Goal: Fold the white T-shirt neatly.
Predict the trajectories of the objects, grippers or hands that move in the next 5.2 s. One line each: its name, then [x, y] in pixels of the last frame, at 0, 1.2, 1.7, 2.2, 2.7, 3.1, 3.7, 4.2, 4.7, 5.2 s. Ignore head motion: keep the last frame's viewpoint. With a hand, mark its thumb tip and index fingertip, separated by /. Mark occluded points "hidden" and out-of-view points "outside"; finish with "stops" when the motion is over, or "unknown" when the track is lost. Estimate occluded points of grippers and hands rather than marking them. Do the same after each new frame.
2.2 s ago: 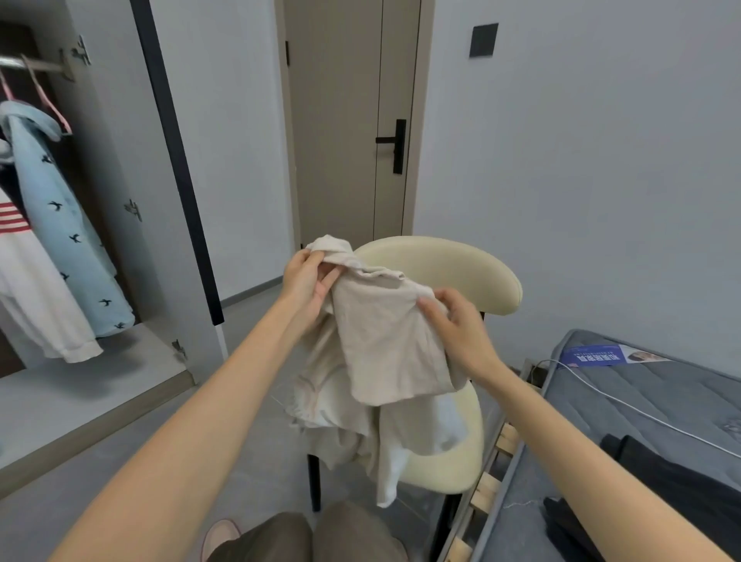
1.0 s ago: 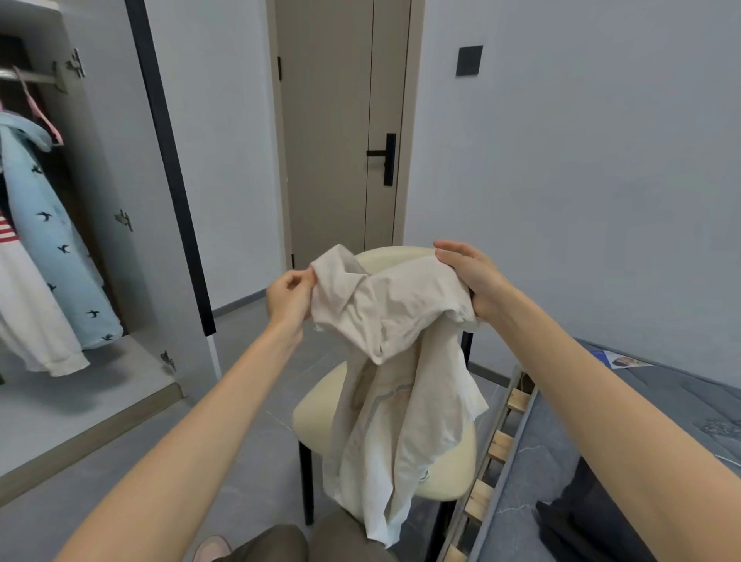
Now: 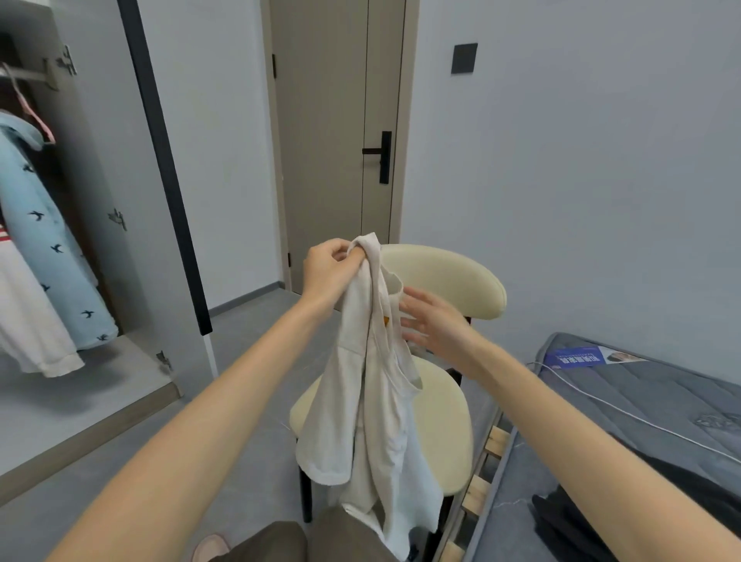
white T-shirt: [370, 394] [309, 364] [218, 378] [241, 370] [219, 374] [193, 327] [232, 260] [261, 279] [246, 248] [356, 268]
left hand: [363, 246]/[363, 259] [189, 214]/[181, 228] [106, 227]/[100, 238] [148, 236]/[127, 244] [86, 213]/[86, 229] [41, 174]/[52, 197] [116, 95]/[122, 118] [130, 121]/[137, 145] [142, 111]/[148, 130] [307, 212]/[311, 224]
right hand: [399, 300]/[397, 291] [359, 253]/[387, 217] [310, 257]/[316, 261] [359, 233]/[342, 219] [324, 236]/[323, 245] [285, 195]/[278, 210] [346, 131]/[337, 134] [344, 133]/[334, 135] [316, 133]/[308, 137] [430, 214]/[427, 213]

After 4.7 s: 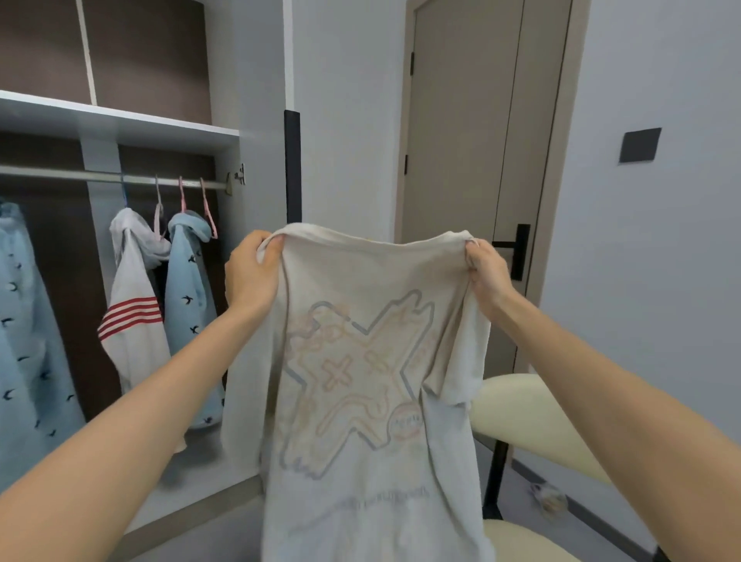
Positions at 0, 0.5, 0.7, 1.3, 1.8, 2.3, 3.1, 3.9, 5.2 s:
white T-shirt: [361, 394] [527, 470] outside outside outside outside outside outside outside
left hand: [277, 231]/[279, 249] [461, 379]/[466, 402] [559, 544]/outside outside outside outside outside outside outside
right hand: [465, 246]/[457, 253] [653, 380]/[653, 382] outside outside outside outside outside outside outside

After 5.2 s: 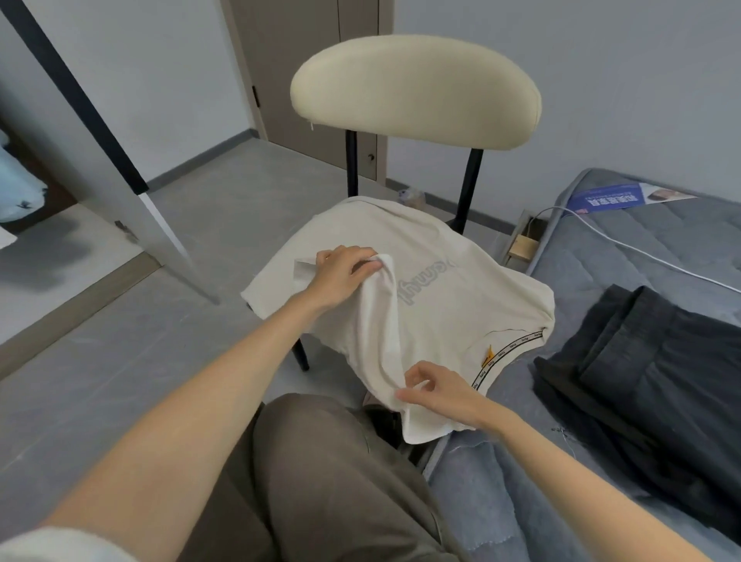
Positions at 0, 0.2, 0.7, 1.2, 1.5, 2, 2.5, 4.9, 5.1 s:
white T-shirt: [399, 295] [404, 293] [396, 295] [394, 303] [394, 303] [392, 302] [389, 294] [378, 287] [374, 290]
left hand: [375, 258]/[364, 276] [391, 270]/[395, 275] [319, 301]/[306, 300] [303, 310]/[296, 318] [318, 311]/[305, 297] [416, 281]/[419, 266] [431, 298]/[427, 276] [406, 277]/[408, 273] [402, 273]/[405, 271]
right hand: [392, 390]/[401, 384] [394, 356]/[406, 351] [387, 388]/[401, 394] [402, 423]/[425, 414] [419, 415]/[420, 415] [555, 297]/[569, 295] [536, 276]/[534, 285] unknown

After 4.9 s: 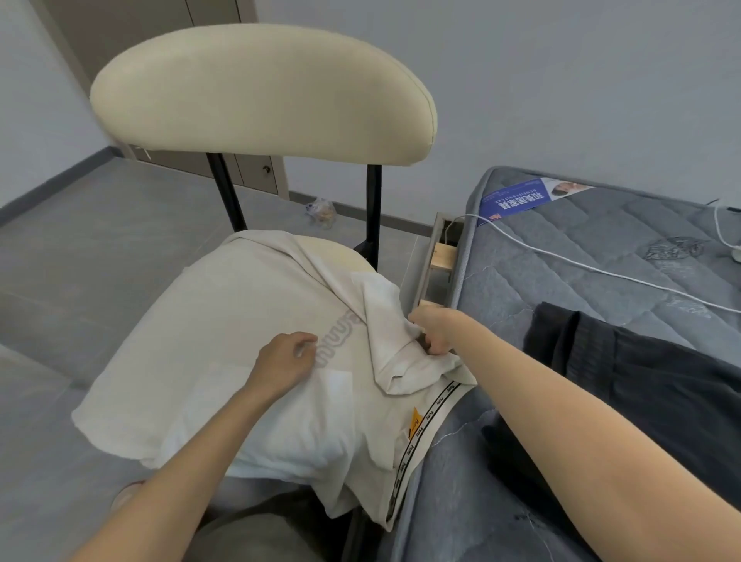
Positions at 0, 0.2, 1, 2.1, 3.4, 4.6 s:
white T-shirt: [276, 365] [274, 365] [276, 364] [284, 368] [295, 360] [297, 360]
left hand: [310, 345]/[315, 335] [304, 341]/[310, 333] [310, 343]/[319, 346] [336, 299]/[313, 284] [308, 248]/[309, 258] [342, 369]/[343, 349]

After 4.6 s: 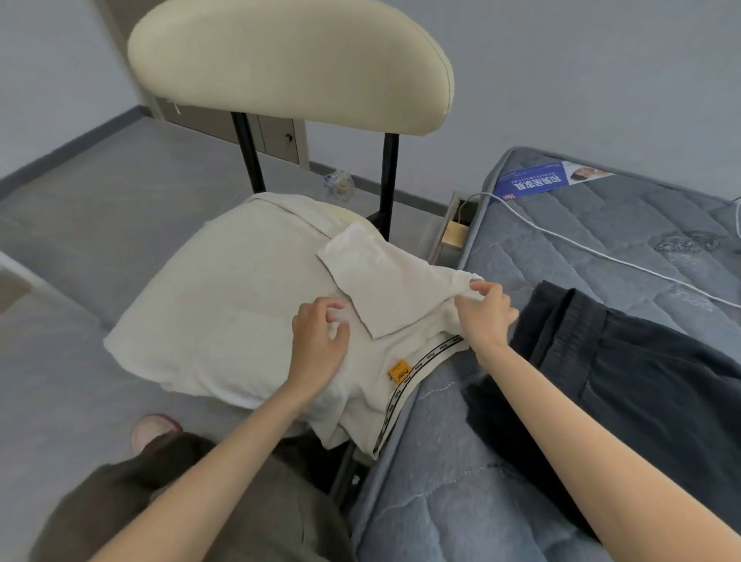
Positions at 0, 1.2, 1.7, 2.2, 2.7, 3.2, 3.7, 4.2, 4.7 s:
white T-shirt: [301, 313] [290, 330] [291, 331] [295, 336] [263, 317] [237, 297] [234, 300] [239, 299] [242, 298]
left hand: [341, 323]/[343, 306] [326, 429]/[320, 439] [307, 428]/[312, 427] [306, 447]/[305, 438] [214, 402]/[218, 395] [81, 337]/[74, 404] [216, 328]/[223, 328] [198, 300]/[183, 283] [264, 391]/[252, 326]
right hand: [464, 298]/[474, 284] [437, 333]/[437, 322] [429, 284]/[483, 278] [452, 290]/[462, 292] [418, 227]/[418, 226] [330, 188]/[335, 188] [300, 232]/[302, 228] [289, 228]/[285, 222] [349, 262]/[356, 264]

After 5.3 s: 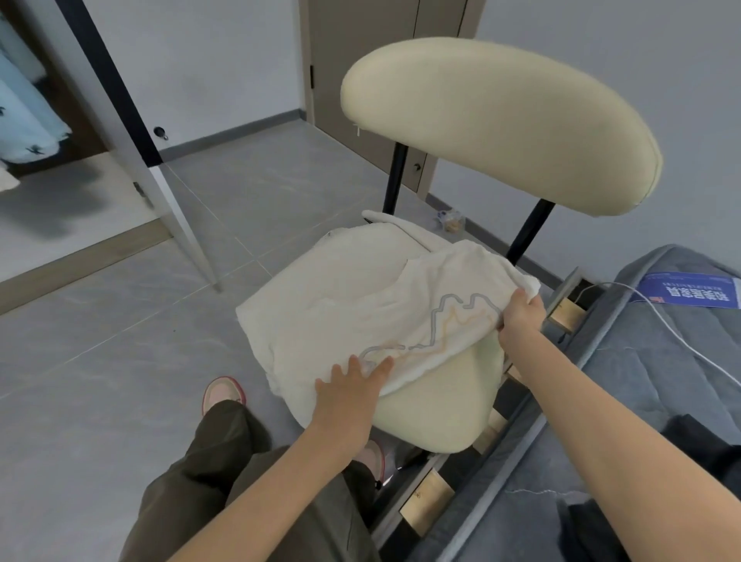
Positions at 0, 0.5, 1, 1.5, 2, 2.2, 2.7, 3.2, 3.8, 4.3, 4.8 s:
white T-shirt: [376, 315] [413, 348] [408, 332] [364, 311] [365, 305] [366, 306] [360, 306] [362, 310] [366, 310] [369, 308] [373, 309]
left hand: [358, 405]/[388, 349] [440, 467]/[489, 434] [356, 342]/[355, 353] [287, 273]/[284, 281] [360, 300]/[363, 269] [354, 309]/[343, 277] [339, 296]/[331, 267] [391, 329]/[388, 302] [391, 332]/[391, 302] [325, 325]/[319, 296] [273, 290]/[268, 285]
right hand: [523, 294]/[521, 289] [640, 352]/[622, 345] [563, 265]/[557, 267] [463, 228]/[457, 229] [385, 275]/[379, 257] [413, 284]/[412, 264] [480, 279]/[481, 269] [507, 311]/[506, 311] [531, 323]/[531, 323] [403, 352]/[394, 330] [360, 368]/[348, 340]

